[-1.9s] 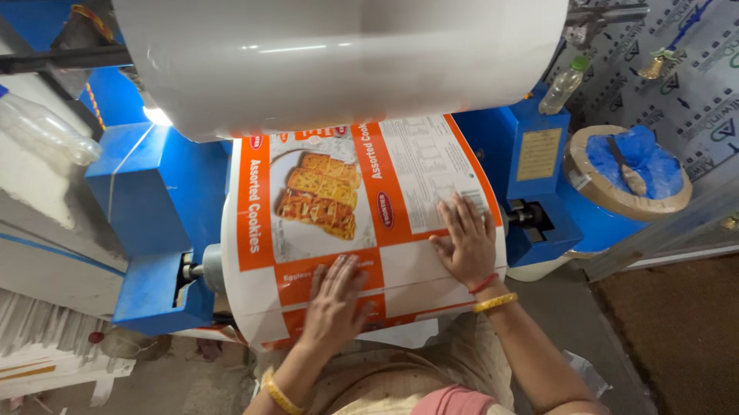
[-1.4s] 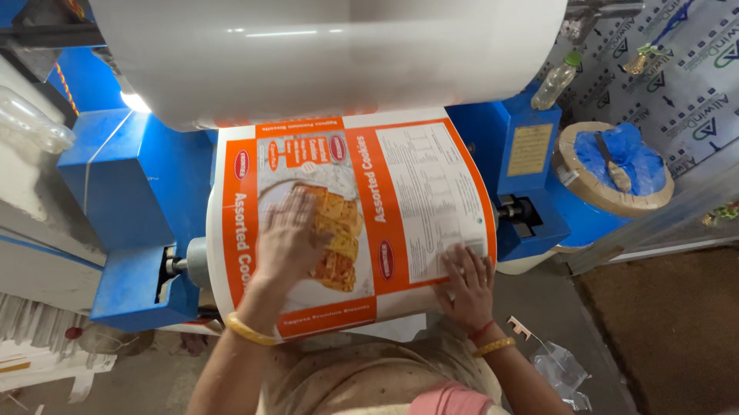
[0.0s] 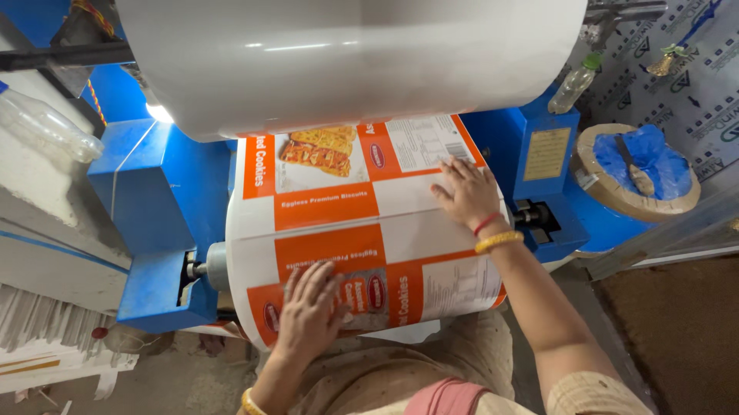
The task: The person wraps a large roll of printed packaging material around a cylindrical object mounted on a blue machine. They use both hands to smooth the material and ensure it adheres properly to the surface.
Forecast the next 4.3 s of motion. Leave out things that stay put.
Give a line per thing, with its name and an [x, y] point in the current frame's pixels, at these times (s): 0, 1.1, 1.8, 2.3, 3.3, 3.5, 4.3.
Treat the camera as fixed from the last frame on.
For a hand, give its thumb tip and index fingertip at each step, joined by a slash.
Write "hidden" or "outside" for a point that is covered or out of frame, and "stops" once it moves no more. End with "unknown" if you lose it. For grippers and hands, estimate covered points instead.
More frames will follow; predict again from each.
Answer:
left hand: [348, 300]/[339, 273] [284, 275]/[263, 246] [287, 302]/[279, 286] [376, 289]/[376, 265] [304, 287]/[272, 256] [307, 306]/[282, 278] [324, 316]/[313, 293]
right hand: [432, 187]/[442, 161] [418, 284]/[428, 246] [400, 213]/[404, 178] [451, 222]/[462, 191] [375, 279]/[379, 238] [334, 319]/[317, 283] [473, 214]/[483, 188]

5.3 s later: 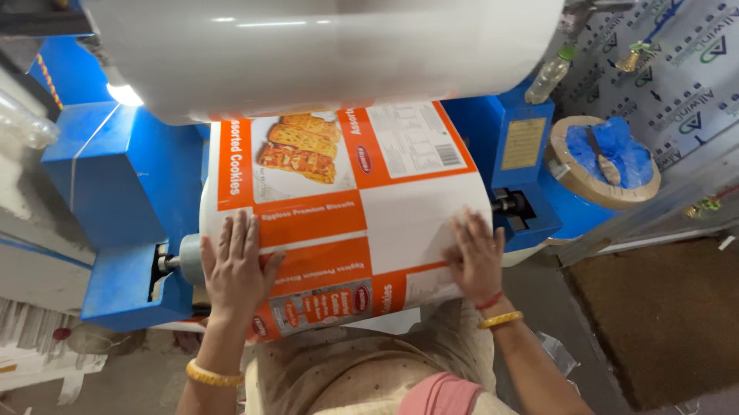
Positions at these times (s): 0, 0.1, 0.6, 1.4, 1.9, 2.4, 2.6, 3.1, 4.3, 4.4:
left hand: [282, 252]/[253, 217] [273, 268]/[245, 237] [279, 314]/[264, 291] [320, 303]/[313, 283] [401, 281]/[399, 239] [272, 252]/[240, 220] [273, 285]/[245, 255] [281, 301]/[266, 282] [376, 261]/[371, 221] [347, 240]/[334, 201]
right hand: [446, 249]/[456, 219] [452, 235]/[467, 205] [328, 281]/[321, 239] [454, 195]/[470, 168] [435, 273]/[447, 244] [437, 266]/[448, 233] [387, 275]/[387, 240] [304, 273]/[288, 234] [424, 279]/[437, 248] [430, 291]/[438, 262]

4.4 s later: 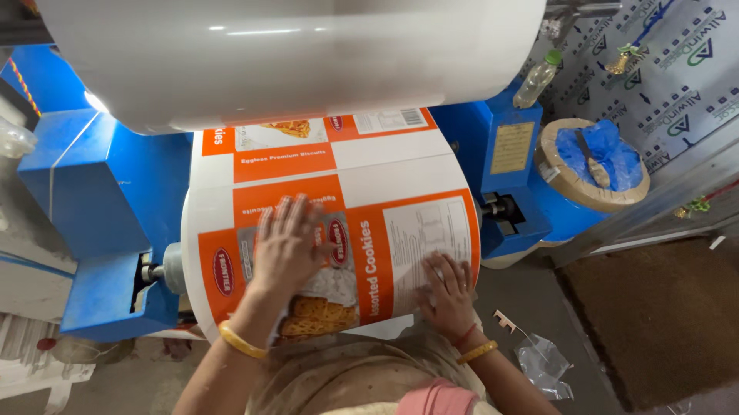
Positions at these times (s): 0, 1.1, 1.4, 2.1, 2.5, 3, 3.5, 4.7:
roll of orange and white printed cookie packaging: [330, 225] [344, 222] [340, 221] [331, 225] [329, 222] [336, 230] [342, 218] [343, 216]
left hand: [333, 242]/[318, 202] [271, 304]/[254, 284] [289, 299]/[276, 279] [380, 299]/[382, 264] [328, 238]/[311, 199] [259, 286]/[226, 253] [265, 307]/[248, 285] [400, 268]/[399, 228]
right hand: [418, 291]/[426, 262] [319, 269]/[308, 228] [388, 200]/[394, 168] [417, 272]/[432, 239] [431, 276]/[443, 244] [382, 265]/[386, 226] [305, 273]/[294, 232] [399, 294]/[395, 269]

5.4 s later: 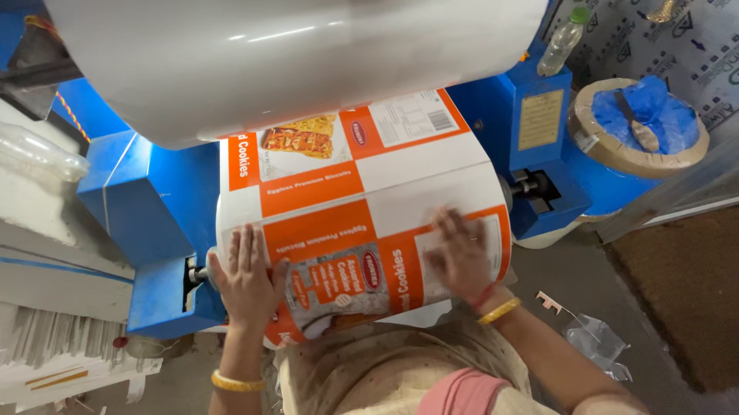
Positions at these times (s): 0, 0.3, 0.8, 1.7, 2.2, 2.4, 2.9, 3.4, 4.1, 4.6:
left hand: [283, 256]/[255, 229] [298, 297]/[268, 272] [301, 325]/[282, 303] [413, 274]/[403, 231] [296, 215]/[263, 189] [276, 238]/[240, 212] [300, 300]/[261, 273] [309, 319]/[279, 296] [380, 286]/[369, 253] [356, 236]/[328, 195]
right hand: [425, 254]/[435, 215] [332, 294]/[314, 255] [378, 173]/[381, 145] [418, 287]/[415, 257] [442, 279]/[449, 246] [448, 250]/[461, 215] [340, 295]/[326, 256] [360, 214]/[357, 175] [483, 221]/[491, 192] [489, 260]/[504, 233]

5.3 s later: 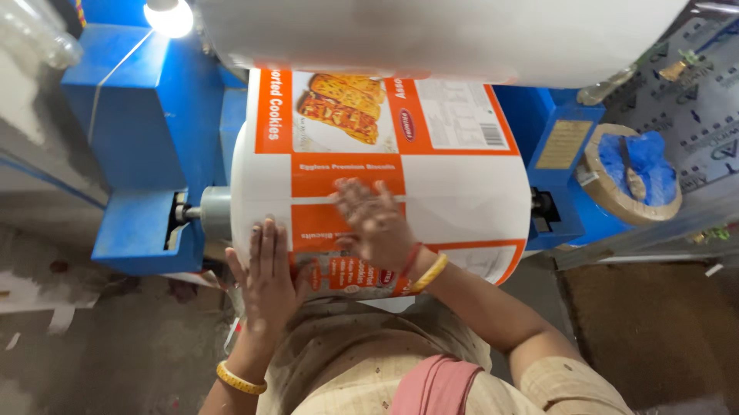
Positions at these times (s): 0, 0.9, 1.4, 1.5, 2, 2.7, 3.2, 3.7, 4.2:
roll of orange and white printed cookie packaging: [380, 188] [380, 183] [379, 192] [381, 189] [396, 192] [400, 189] [380, 194] [377, 186] [386, 193]
left hand: [312, 261]/[279, 229] [358, 236]/[345, 197] [425, 201]/[416, 157] [395, 173]/[376, 134] [293, 198]/[264, 158] [300, 275]/[277, 246] [352, 268]/[345, 237] [405, 196]/[397, 145] [287, 211]/[259, 168]
right hand: [335, 239]/[336, 192] [480, 179]/[492, 157] [470, 254]/[486, 229] [468, 261]/[486, 237] [470, 241]/[487, 211] [361, 216]/[363, 173] [478, 205]/[498, 176] [471, 263]/[496, 237] [450, 237]/[466, 205]

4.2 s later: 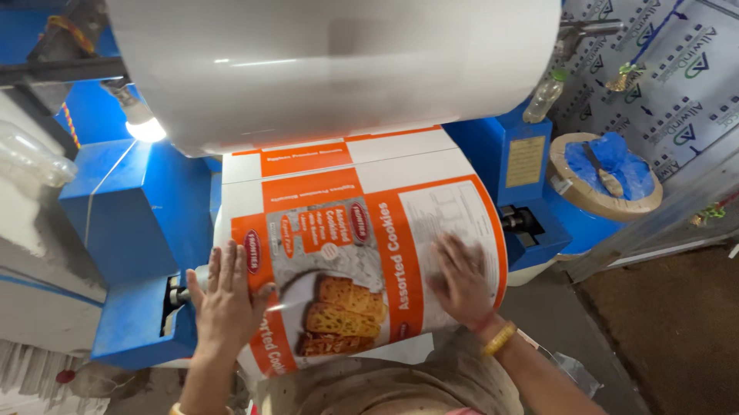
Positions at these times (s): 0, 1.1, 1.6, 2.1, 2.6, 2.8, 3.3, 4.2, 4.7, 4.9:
left hand: [269, 283]/[238, 248] [303, 310]/[286, 287] [414, 290]/[415, 250] [262, 260]/[231, 232] [284, 332]/[250, 306] [285, 351]/[260, 332] [301, 335]/[285, 311] [303, 230]/[273, 203] [283, 290]/[250, 260] [285, 316]/[257, 293]
right hand: [428, 278]/[436, 244] [458, 234]/[468, 206] [460, 291]/[473, 264] [472, 298]/[482, 275] [319, 327]/[305, 293] [308, 317]/[293, 272] [450, 225]/[463, 197] [466, 315]/[482, 288] [390, 302]/[390, 265] [332, 358]/[308, 332]

